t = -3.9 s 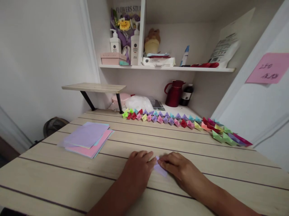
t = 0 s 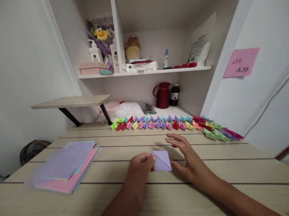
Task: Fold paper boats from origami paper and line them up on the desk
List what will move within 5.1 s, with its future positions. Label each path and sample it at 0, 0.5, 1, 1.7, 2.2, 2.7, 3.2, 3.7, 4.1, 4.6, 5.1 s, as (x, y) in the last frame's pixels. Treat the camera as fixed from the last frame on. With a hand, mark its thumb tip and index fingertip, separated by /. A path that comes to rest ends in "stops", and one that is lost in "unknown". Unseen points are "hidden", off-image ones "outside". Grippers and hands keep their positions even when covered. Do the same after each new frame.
small folded lavender origami paper: (162, 161) (160, 168) (161, 167) (163, 167) (164, 167) (164, 166) (162, 167) (169, 168) (167, 168) (166, 169) (161, 167)
left hand: (157, 157)/(158, 163) (152, 164)/(153, 158) (158, 175)/(159, 176) (155, 168)/(158, 171) (158, 167)/(159, 170) (160, 168)/(159, 168) (150, 164)/(152, 153) (175, 192)/(170, 165) (174, 198)/(168, 168) (168, 188)/(165, 165) (161, 172)/(164, 166)
right hand: (173, 159)/(165, 144) (167, 169)/(165, 174) (168, 172)/(167, 175) (165, 166)/(169, 171) (167, 166)/(173, 172) (167, 166)/(172, 166) (170, 167)/(168, 168) (173, 163)/(170, 164) (171, 169)/(176, 171) (170, 170)/(165, 168) (167, 173)/(164, 170)

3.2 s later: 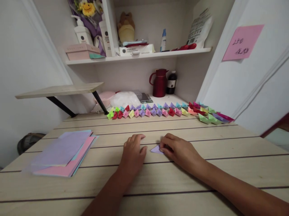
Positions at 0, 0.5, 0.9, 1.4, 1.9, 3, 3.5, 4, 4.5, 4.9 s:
small folded lavender origami paper: (157, 149) (164, 150) (162, 150) (161, 151) (156, 150) (159, 137) (160, 139) (160, 142) (165, 152) (167, 153)
left hand: (146, 147)/(147, 138) (168, 169)/(164, 147) (167, 174)/(162, 149) (162, 166)/(159, 147) (156, 153)/(159, 148) (160, 143)/(158, 143) (158, 143)/(156, 149) (157, 143)/(157, 149) (160, 150)/(162, 155) (162, 152)/(163, 159)
right hand: (164, 148)/(162, 150) (167, 145)/(165, 146) (165, 150)/(170, 151) (164, 151)/(160, 150) (161, 154)/(159, 151) (160, 140)/(160, 150) (162, 145)/(163, 161) (161, 145)/(160, 142) (164, 140)/(170, 150) (165, 138)/(172, 152)

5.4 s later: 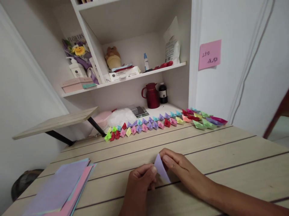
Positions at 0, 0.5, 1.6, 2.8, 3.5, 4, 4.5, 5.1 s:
small folded lavender origami paper: (161, 168) (156, 165) (158, 167) (163, 174) (161, 171) (156, 169) (157, 171) (155, 157)
left hand: (157, 167)/(159, 177) (153, 165)/(152, 177) (154, 166)/(154, 178) (157, 167)/(165, 167) (158, 167)/(157, 167) (153, 164)/(153, 165) (154, 166)/(157, 170) (154, 163)/(154, 158)
right hand: (163, 157)/(163, 169) (162, 163)/(157, 167) (163, 170)/(154, 168) (165, 170)/(160, 175) (159, 166)/(153, 154) (158, 172)/(159, 170) (160, 177)/(165, 182) (156, 161)/(162, 170)

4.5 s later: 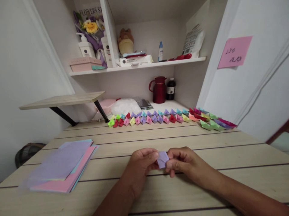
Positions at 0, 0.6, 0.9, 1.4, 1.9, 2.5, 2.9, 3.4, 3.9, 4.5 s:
small folded lavender origami paper: (163, 159) (161, 146) (161, 150) (163, 162) (160, 152) (160, 151) (163, 154) (163, 158) (163, 160) (165, 162)
left hand: (161, 154)/(162, 158) (161, 151)/(159, 147) (160, 154)/(161, 161) (160, 152)/(159, 170) (161, 156)/(161, 156) (157, 154)/(161, 156) (161, 155)/(162, 151) (161, 156)/(166, 158) (158, 158)/(162, 160) (158, 159)/(162, 161)
right hand: (166, 164)/(170, 170) (162, 150)/(166, 159) (162, 157)/(161, 159) (165, 158)/(168, 165) (166, 153)/(165, 156) (167, 155)/(165, 147) (168, 153)/(167, 155) (167, 156)/(166, 158) (166, 159)/(165, 158) (167, 158)/(167, 161)

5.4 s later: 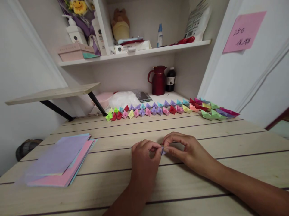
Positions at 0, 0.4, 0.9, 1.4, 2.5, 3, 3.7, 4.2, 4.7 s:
left hand: (159, 149)/(162, 151) (158, 152)/(162, 154) (157, 153)/(160, 156) (150, 151)/(153, 152) (155, 153)/(158, 156) (156, 154)/(159, 157) (158, 156)/(161, 158) stops
right hand: (166, 148)/(166, 151) (167, 150)/(166, 152) (167, 151)/(166, 153) (168, 144)/(166, 142) (166, 153)/(161, 146) (166, 153)/(164, 152) (170, 155)/(170, 155) (173, 158)/(170, 154) (171, 157)/(166, 153)

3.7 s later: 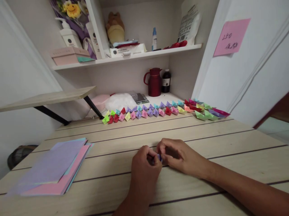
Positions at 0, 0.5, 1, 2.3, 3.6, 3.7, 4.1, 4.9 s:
small folded lavender origami paper: (159, 157) (161, 158) (161, 155) (159, 163) (160, 161) (161, 161) (162, 158) (162, 157)
left hand: (154, 159)/(157, 161) (154, 159)/(158, 161) (155, 160)/(158, 161) (153, 168)/(155, 162) (156, 162)/(157, 158) (157, 161)/(158, 156) (154, 157)/(157, 159) (156, 163)/(162, 157)
right hand: (166, 158)/(165, 158) (168, 160)/(165, 157) (166, 159)/(162, 156) (168, 162)/(161, 161) (163, 157)/(157, 159) (163, 157)/(158, 159) (164, 155)/(160, 157) (165, 153)/(160, 153)

